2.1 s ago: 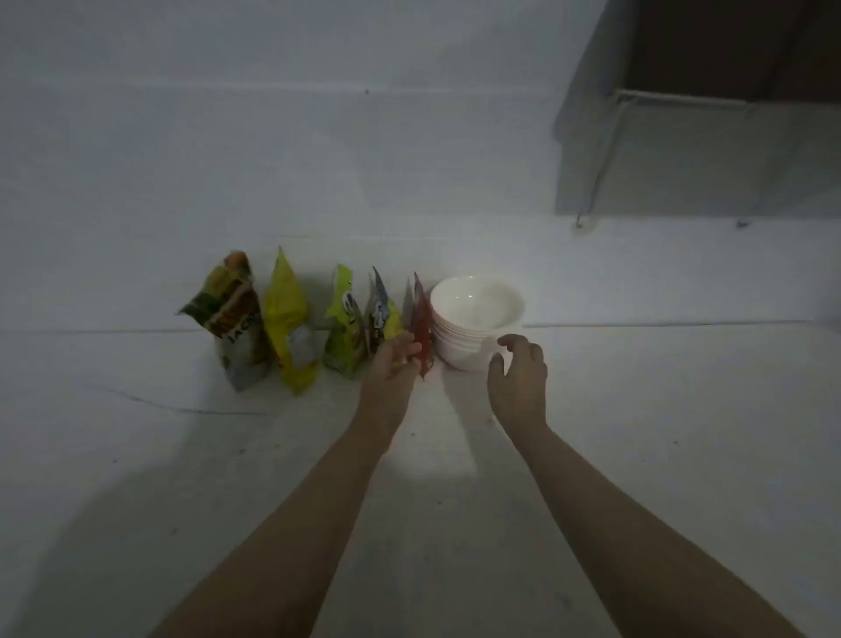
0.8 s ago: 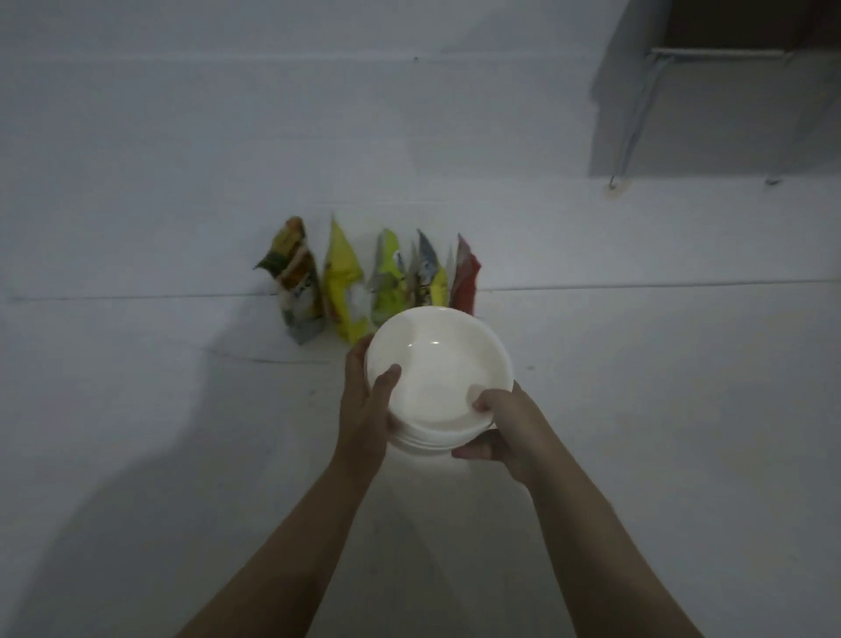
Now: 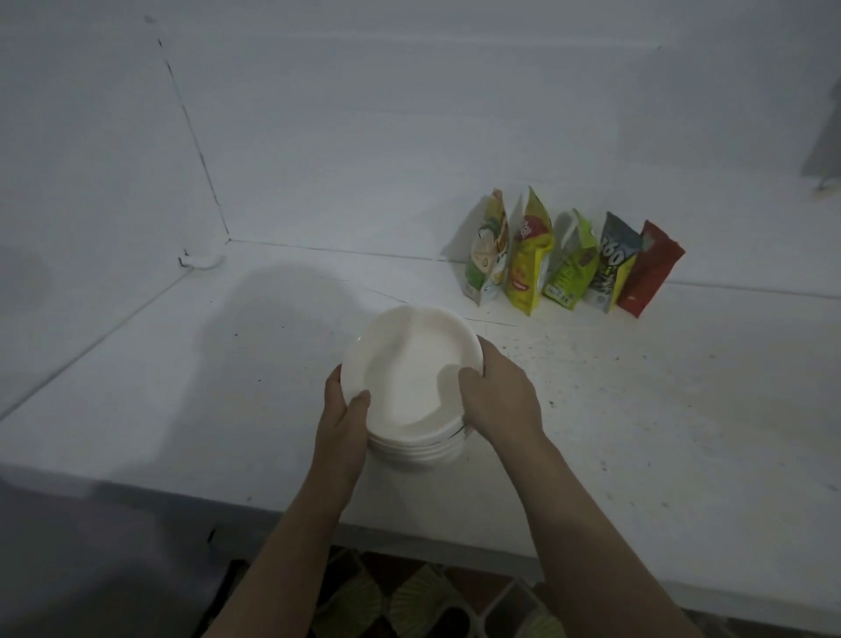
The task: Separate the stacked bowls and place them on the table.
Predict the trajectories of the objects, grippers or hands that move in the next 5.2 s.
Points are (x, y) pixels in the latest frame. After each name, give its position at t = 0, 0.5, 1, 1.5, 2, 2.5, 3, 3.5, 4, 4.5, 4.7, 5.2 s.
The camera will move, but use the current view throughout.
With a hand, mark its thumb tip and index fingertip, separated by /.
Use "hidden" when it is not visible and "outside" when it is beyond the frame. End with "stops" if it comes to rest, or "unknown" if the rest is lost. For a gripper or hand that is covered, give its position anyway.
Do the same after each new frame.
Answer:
small white bowl: (413, 372) (451, 315) (623, 315) (773, 342) (798, 368) stops
small white bowl: hidden hidden hidden (678, 369) (677, 377) (665, 368) (670, 339) (660, 352) stops
small white bowl: hidden hidden hidden hidden hidden hidden (531, 379) (547, 385) (553, 292) (514, 288) (504, 331) (512, 333)
small white bowl: hidden hidden hidden hidden hidden hidden hidden hidden (541, 301) (383, 268) (377, 300) (377, 317)
left hand: (364, 389)/(349, 358) (377, 334)/(382, 342) (604, 312)/(571, 299) (663, 375)/(629, 365) (667, 387)/(635, 373) (648, 365)/(616, 359) (560, 366)/(539, 373) (562, 378)/(571, 368) (510, 304)/(485, 294) (342, 274)/(342, 275) (343, 301)/(348, 311) (342, 322)/(338, 326)
right hand: (468, 371)/(460, 340) (512, 332)/(513, 279) (686, 345)/(703, 304) outside outside/(833, 409) (722, 382)/(704, 349) (697, 355)/(686, 344) (726, 348)/(720, 345) (668, 293)/(665, 254) (525, 312)/(554, 295) (502, 349)/(535, 335) (507, 348)/(540, 346)

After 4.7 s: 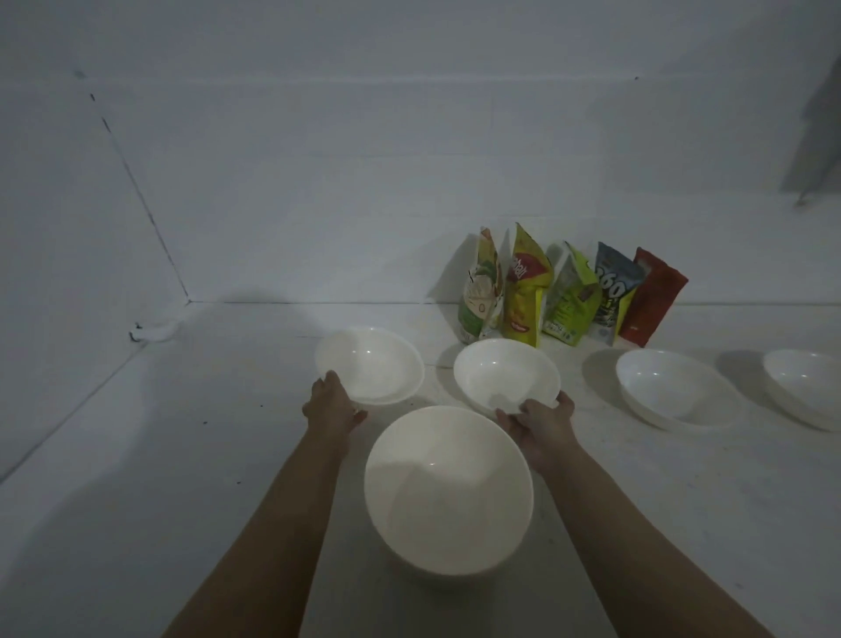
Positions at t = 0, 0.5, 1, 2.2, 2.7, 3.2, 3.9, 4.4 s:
small white bowl: (369, 366) (374, 385) stops
large white bowl: (448, 489) (448, 489) (450, 489) (555, 497) (582, 365) (624, 366) (756, 432) (840, 464)
large white bowl: hidden hidden hidden (528, 496) (526, 392) (553, 389) (664, 425) (640, 471)
large white bowl: hidden hidden hidden (466, 499) (461, 482) (458, 470) stops
left hand: (331, 371)/(337, 379) (331, 396)/(326, 398) (343, 450)/(354, 444) (506, 421)/(517, 386) (394, 457)/(424, 417) (569, 416)/(546, 333) (655, 393)/(632, 361) (597, 450)/(591, 442)
right hand: (519, 409)/(550, 387) (525, 409)/(558, 399) (518, 424)/(489, 426) (561, 416)/(564, 457) (539, 379)/(525, 385) (576, 386)/(557, 398) (811, 391)/(796, 419) (831, 499)/(827, 515)

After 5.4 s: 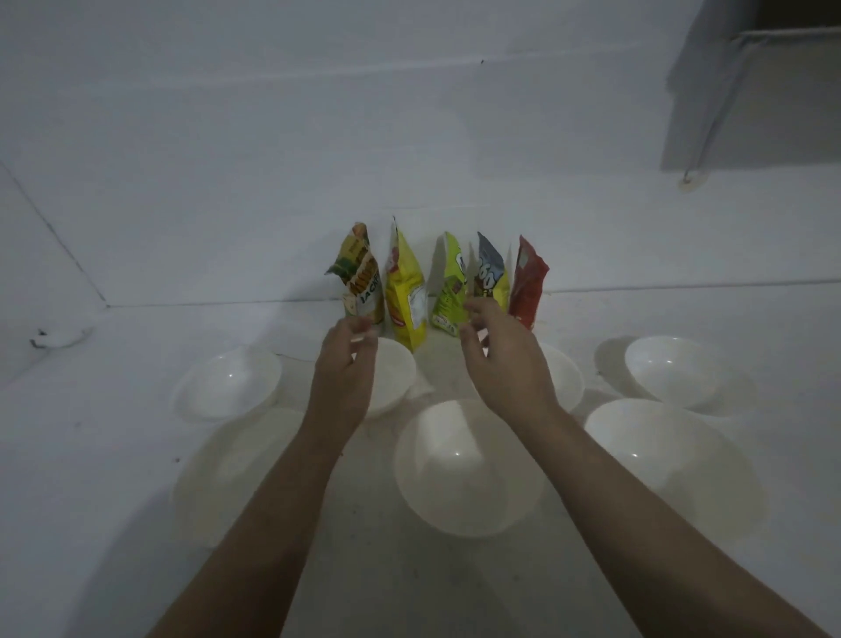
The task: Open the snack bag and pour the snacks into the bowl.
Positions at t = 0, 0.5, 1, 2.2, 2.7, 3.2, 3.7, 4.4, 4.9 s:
beige and green snack bag: (359, 276) (359, 281) (352, 262) (14, 443) (70, 427) (57, 415) (72, 401) (42, 392) (86, 377)
left hand: (368, 330)/(373, 318) (349, 244)/(330, 251) (335, 230)/(342, 230) outside outside/(24, 386) (10, 365)/(2, 390) outside (15, 383)/(34, 398) (59, 422)/(73, 420)
right hand: (466, 320)/(463, 300) (389, 219)/(392, 223) (374, 220)/(376, 224) (25, 368)/(3, 390) (39, 368)/(27, 388) outside/(10, 387) (55, 359)/(79, 384) outside/(13, 377) outside

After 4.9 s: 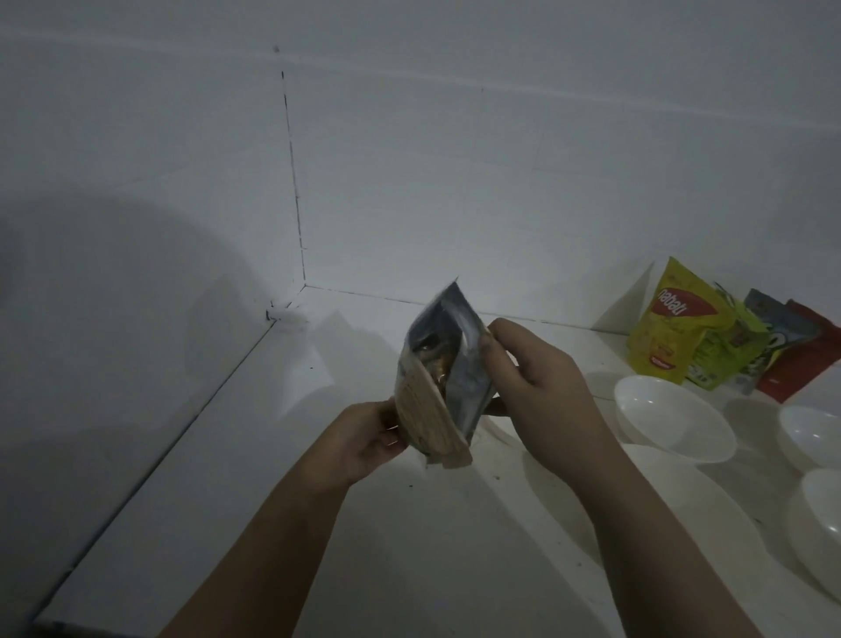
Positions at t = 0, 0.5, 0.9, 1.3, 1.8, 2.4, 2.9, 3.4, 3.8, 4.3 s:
beige and green snack bag: (442, 378) (437, 398) (432, 380) (436, 381) (476, 364) (467, 332) (474, 332) (471, 330) (472, 329) (462, 328)
left hand: (398, 420)/(414, 420) (411, 393)/(433, 390) (374, 367)/(402, 362) (398, 355)/(414, 357) (396, 342)/(423, 340) (385, 286)/(404, 298) (394, 280)/(415, 296) (391, 279)/(412, 295) (394, 278)/(413, 295) (385, 277)/(405, 290)
right hand: (486, 339)/(488, 371) (455, 369)/(480, 402) (495, 379)/(504, 396) (499, 345)/(510, 390) (533, 309)/(528, 315) (549, 312)/(537, 316) (556, 317)/(545, 323) (553, 313)/(542, 319) (554, 317)/(542, 321) (545, 312)/(535, 319)

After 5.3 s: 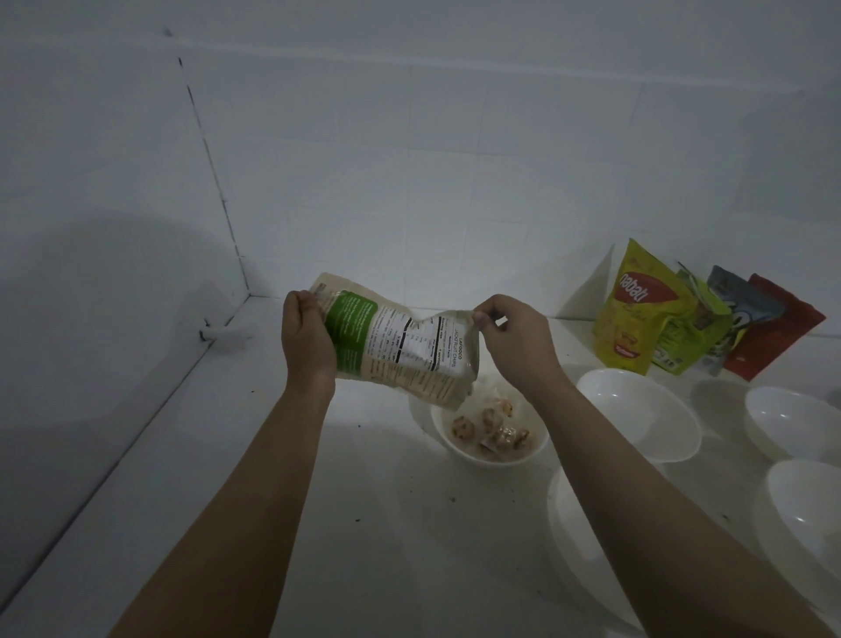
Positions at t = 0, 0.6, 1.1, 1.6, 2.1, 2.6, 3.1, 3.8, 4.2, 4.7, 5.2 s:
beige and green snack bag: (396, 341) (391, 333) (392, 337) (393, 333) (394, 332) (401, 335) (408, 333) (395, 337) (384, 341) (376, 334) (488, 353)
left hand: (303, 292)/(327, 307) (297, 290)/(316, 296) (302, 291)/(325, 303) (299, 290)/(322, 299) (301, 286)/(326, 296) (308, 286)/(333, 299) (317, 285)/(340, 301) (306, 287)/(326, 303) (293, 302)/(314, 310) (278, 316)/(285, 303) (395, 315)/(413, 326)
right hand: (482, 313)/(474, 324) (484, 302)/(478, 314) (483, 306)/(477, 316) (482, 305)/(476, 315) (483, 305)/(476, 314) (494, 305)/(486, 313) (499, 309)/(491, 317) (484, 312)/(476, 317) (472, 303)/(463, 308) (456, 276)/(443, 280) (587, 303)/(575, 300)

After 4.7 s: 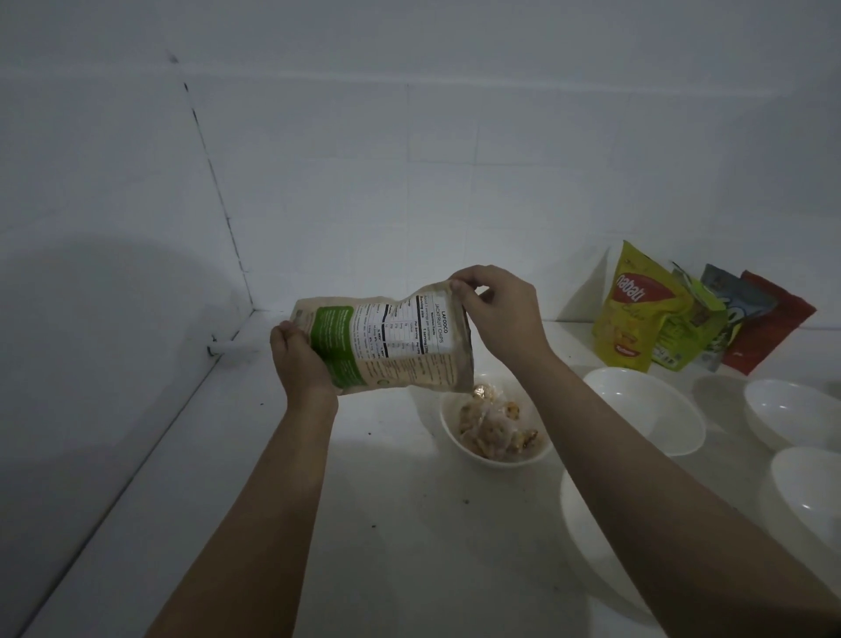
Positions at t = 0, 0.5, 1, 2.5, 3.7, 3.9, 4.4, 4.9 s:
beige and green snack bag: (385, 341) (496, 355) (614, 349) (681, 354) (694, 345) (712, 351) (726, 359) (711, 329)
left hand: (289, 327)/(294, 314) (403, 321)/(421, 331) (542, 291)/(560, 310) (643, 301)/(608, 291) (682, 291)/(669, 293) (658, 278)/(670, 287) (683, 336)/(678, 331) (660, 369)/(658, 353)
right hand: (461, 282)/(449, 286) (589, 302)/(577, 301) (695, 332)/(684, 332) (695, 297)/(688, 308) (750, 309)/(731, 303) (757, 301)/(753, 292) (791, 299)/(799, 283) (794, 284)/(808, 270)

